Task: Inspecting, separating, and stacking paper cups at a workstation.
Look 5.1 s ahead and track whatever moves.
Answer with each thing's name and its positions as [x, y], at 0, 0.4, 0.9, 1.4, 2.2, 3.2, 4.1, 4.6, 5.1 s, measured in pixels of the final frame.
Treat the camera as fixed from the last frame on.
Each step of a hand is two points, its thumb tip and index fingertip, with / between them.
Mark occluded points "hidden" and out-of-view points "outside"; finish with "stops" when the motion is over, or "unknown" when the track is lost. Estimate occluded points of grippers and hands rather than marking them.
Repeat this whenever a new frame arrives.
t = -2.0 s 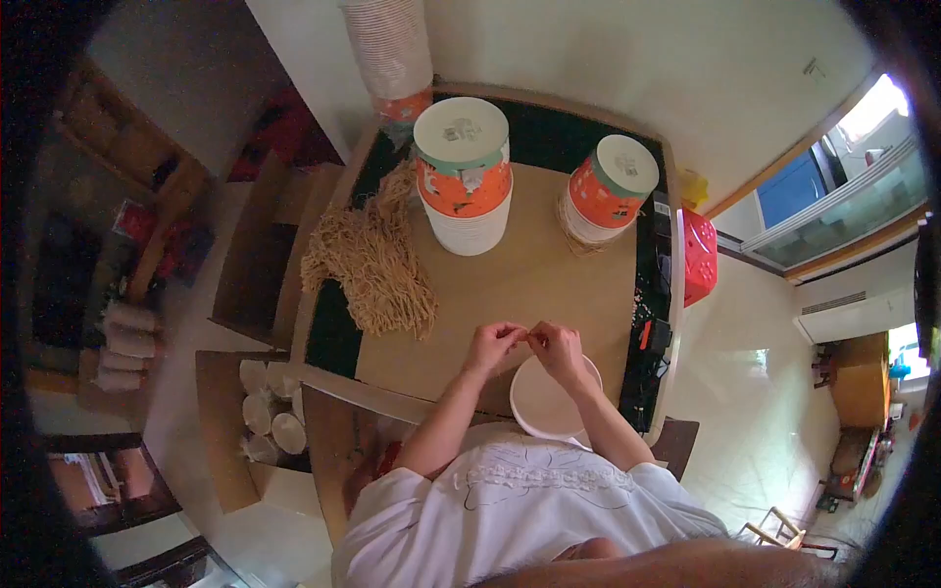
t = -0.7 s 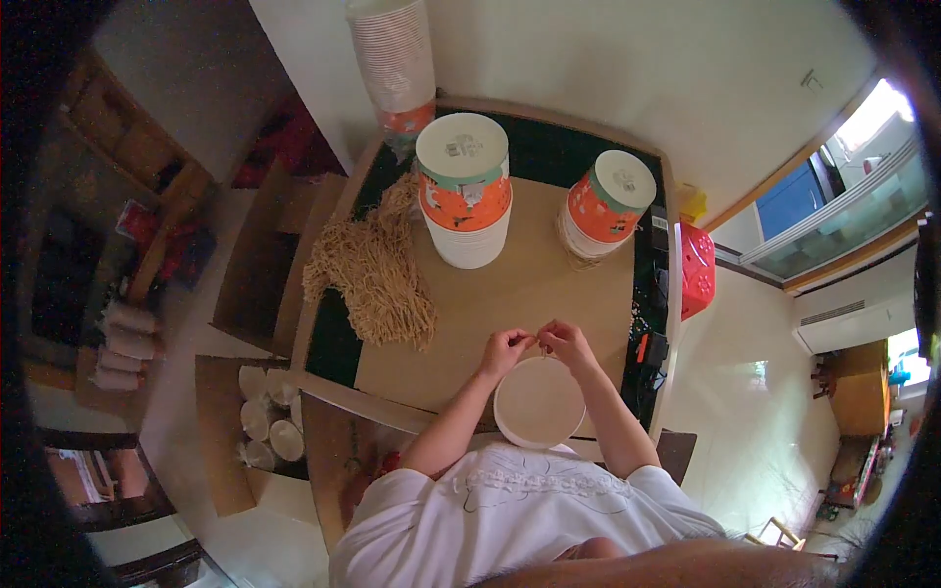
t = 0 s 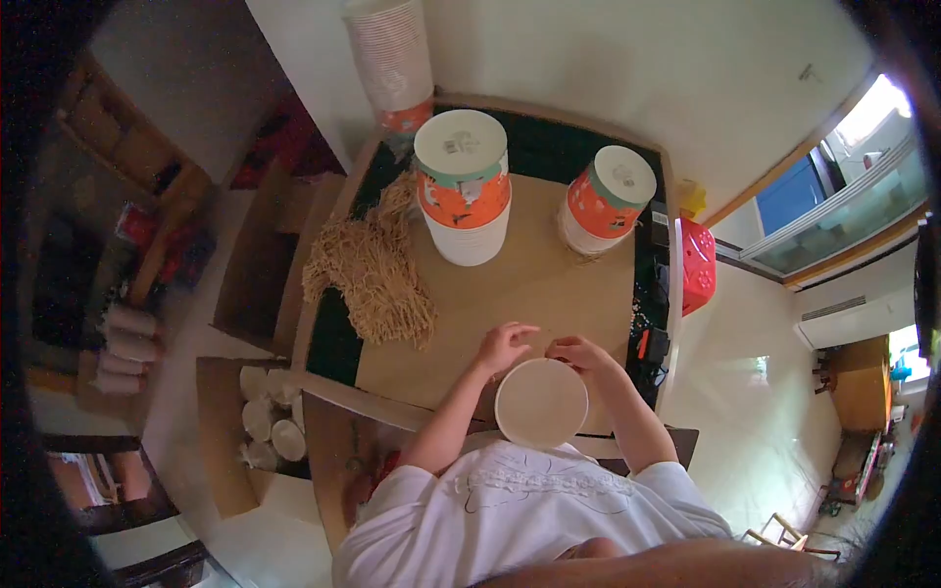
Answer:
orange and green paper cup with white inside: [541, 401] [537, 403] [538, 405] [538, 405] [538, 405] [541, 402] [525, 393] [526, 380] [533, 383]
left hand: [528, 342]/[529, 337] [536, 351]/[538, 349] [535, 350]/[533, 348] [533, 358]/[530, 355] [535, 358]/[533, 355] [533, 343]/[532, 341] [485, 387]/[481, 379] [500, 348]/[507, 335] [496, 375]/[485, 345]
right hand: [549, 353]/[549, 359] [550, 346]/[547, 352] [544, 350]/[544, 358] [550, 369]/[547, 357] [548, 366]/[547, 359] [544, 353]/[544, 359] [621, 352]/[616, 354] [683, 343]/[680, 333] [597, 375]/[597, 373]

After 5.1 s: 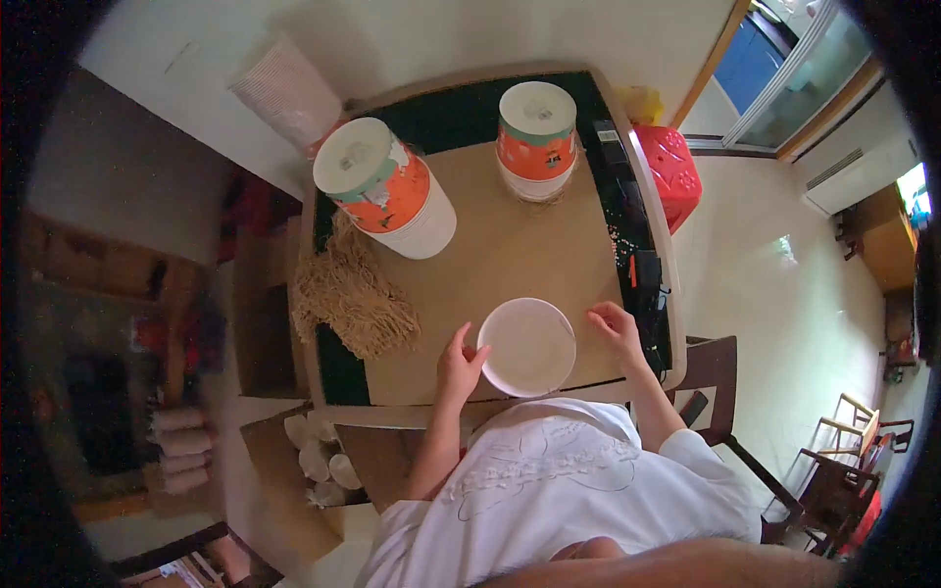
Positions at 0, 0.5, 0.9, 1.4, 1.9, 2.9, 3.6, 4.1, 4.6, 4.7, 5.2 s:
orange and green paper cup with white inside: [526, 347] [530, 346] [530, 349] [531, 348] [530, 348] [551, 339] stops
short brown twine handle: hidden hidden hidden hidden hidden [510, 316] [512, 339] [515, 346] [514, 336] [515, 335] hidden
left hand: [487, 351]/[468, 326] [489, 346]/[481, 325] [487, 320]/[485, 308] [489, 309]/[491, 300] [489, 310]/[495, 301] [503, 318]/[508, 312] [515, 345]/[514, 331] [513, 343]/[511, 339] [512, 333]/[510, 339] [511, 332]/[511, 339] [500, 324]/[505, 314]
right hand: [590, 319]/[590, 316] [555, 326]/[561, 326] [521, 323]/[519, 320] [516, 320]/[518, 325] [513, 323]/[514, 322] [515, 319]/[515, 320] [523, 344]/[526, 342] [521, 354]/[518, 330] [522, 340]/[525, 338] [522, 339]/[525, 336] [519, 326]/[523, 326]

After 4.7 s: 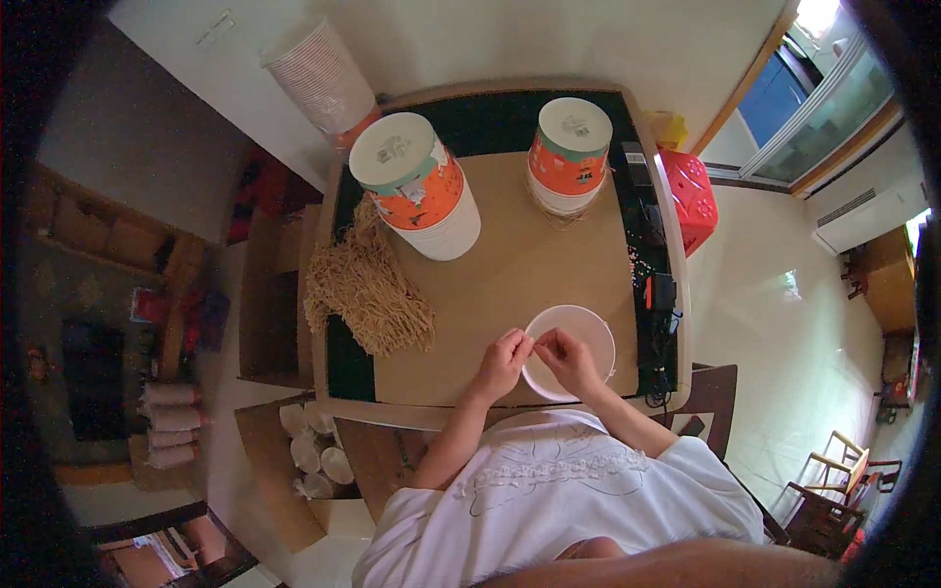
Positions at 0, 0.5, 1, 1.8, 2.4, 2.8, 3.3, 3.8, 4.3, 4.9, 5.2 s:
orange and green paper cup with white inside: [569, 353] [568, 352] [568, 354] [569, 353] [572, 354] [575, 354] [582, 355] [563, 373] stops
short brown twine handle: [532, 345] hidden hidden hidden hidden hidden hidden [548, 317] [554, 316] stops
left hand: [530, 342]/[528, 348] [517, 334]/[523, 324] [519, 336]/[526, 324] [521, 338]/[526, 328] [521, 335]/[522, 328] [524, 334]/[527, 328] [538, 322]/[541, 326] [544, 315]/[546, 312] [550, 319]/[548, 320] stops
right hand: [539, 350]/[541, 348] [536, 336]/[540, 337] [533, 338]/[536, 337] [533, 337]/[536, 336] [541, 339]/[544, 334] [543, 341]/[543, 336] [531, 333]/[537, 324] [552, 314]/[555, 316] [560, 307]/[559, 312] [558, 302]/[564, 306] [562, 303]/[568, 313]

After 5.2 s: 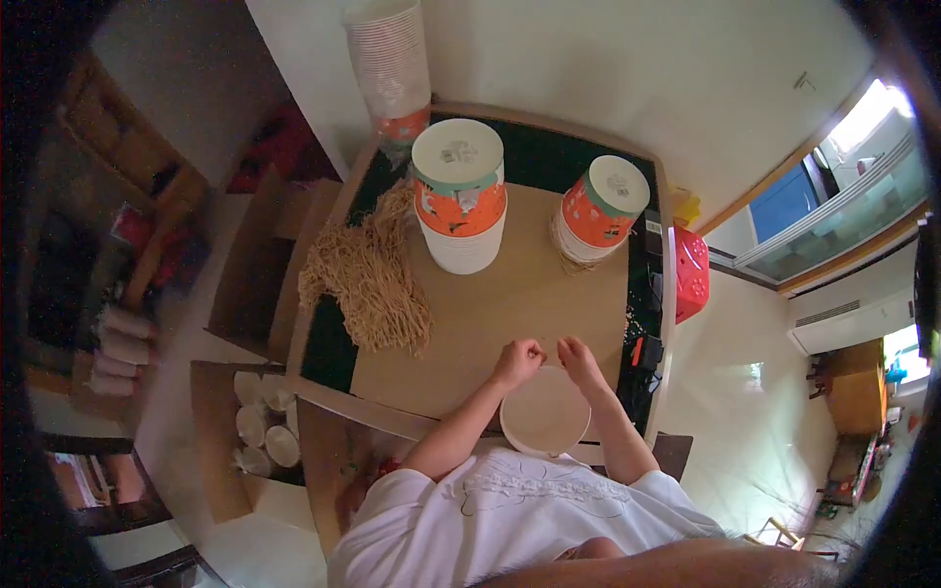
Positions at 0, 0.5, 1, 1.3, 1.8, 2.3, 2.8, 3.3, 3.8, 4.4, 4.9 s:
short brown twine handle: [550, 353] [537, 349] [533, 361] [527, 363] [532, 358] [529, 358] [524, 361] [523, 362] [525, 359] [513, 362] [524, 360]
left hand: [542, 356]/[539, 356] [531, 340]/[525, 338] [523, 370]/[522, 365] [512, 365]/[515, 360] [528, 366]/[528, 362] [521, 352]/[527, 358] [516, 355]/[521, 359] [515, 362]/[519, 360] [521, 359]/[522, 356] [505, 353]/[507, 353] [520, 360]/[526, 356]
right hand: [558, 343]/[560, 353] [547, 357]/[548, 355] [545, 357]/[545, 355] [543, 357]/[543, 356] [542, 356]/[544, 355] [536, 359]/[538, 358] [532, 366]/[533, 362] [533, 360]/[532, 359] [531, 360]/[532, 359] [520, 363]/[525, 361] [531, 364]/[534, 361]

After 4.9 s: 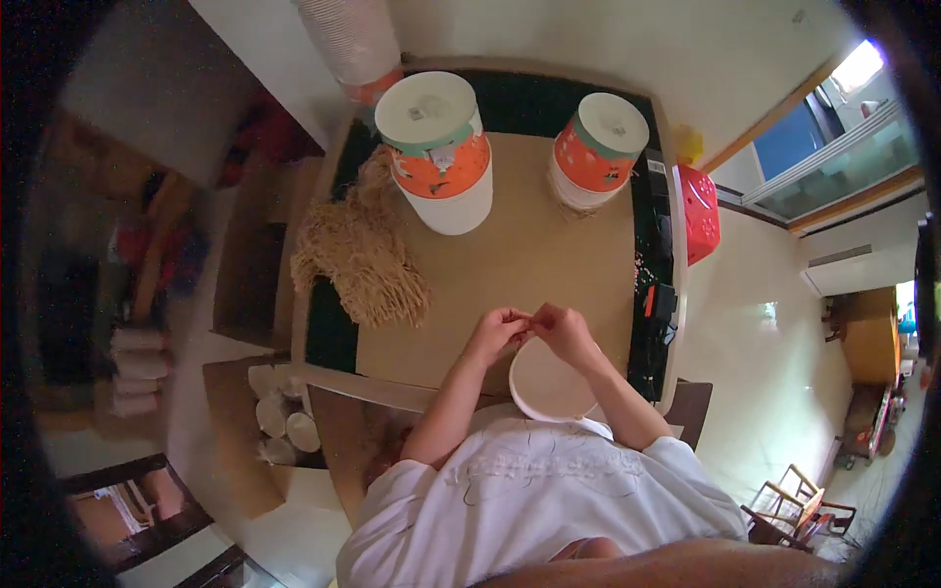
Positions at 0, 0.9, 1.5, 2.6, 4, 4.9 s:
short brown twine handle: [529, 320] [527, 325] [529, 326] [531, 318] hidden [554, 322]
left hand: [525, 321]/[531, 316] [517, 320]/[522, 317] [514, 320]/[521, 316] [529, 314]/[527, 317] [540, 316]/[539, 313] [547, 322]/[547, 319]
right hand: [537, 325]/[540, 321] [534, 325]/[536, 322] [539, 325]/[541, 322] [540, 312]/[543, 312] [550, 322]/[551, 329] [569, 325]/[558, 326]

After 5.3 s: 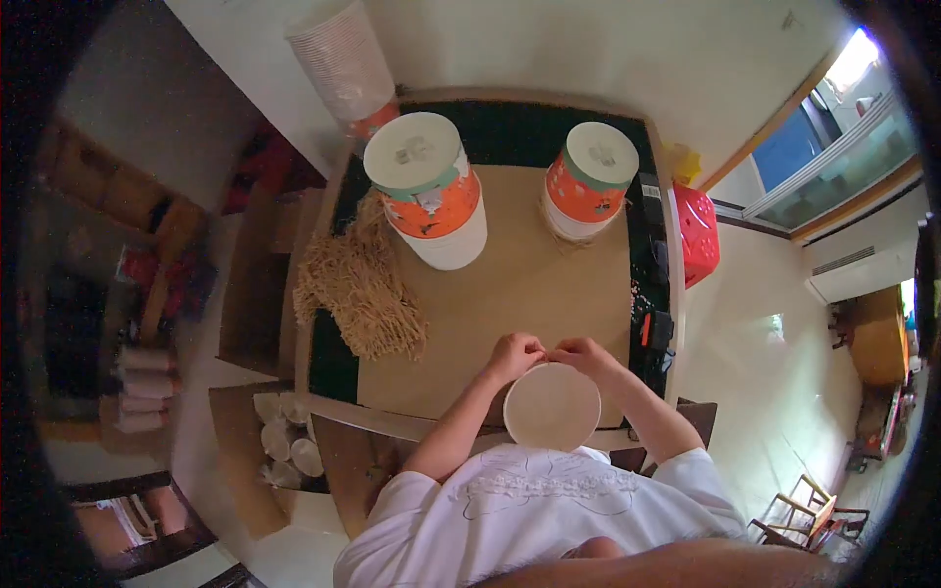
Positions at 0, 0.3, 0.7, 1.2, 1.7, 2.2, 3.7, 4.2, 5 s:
orange and green paper cup with white inside: [553, 407] [552, 410] [556, 409] [554, 402] [553, 402] [551, 400] [549, 384] [549, 379] [575, 352]
short brown twine handle: [549, 356] [548, 357] [547, 359] [554, 349] [547, 352] [552, 352] [525, 329] [557, 346] hidden
left hand: [543, 354]/[542, 351] [541, 360]/[540, 355] [541, 356]/[540, 354] [544, 356]/[549, 350] [542, 350]/[543, 351] [544, 349]/[544, 349] [505, 329]/[504, 329] [552, 362]/[556, 352] [552, 396]/[572, 386]
right hand: [553, 355]/[551, 360] [547, 364]/[551, 371] [558, 369]/[558, 374] [563, 368]/[562, 355] [559, 364]/[557, 353] [561, 364]/[561, 352] [594, 360]/[597, 356] [579, 346]/[574, 325] [613, 332]/[609, 310]

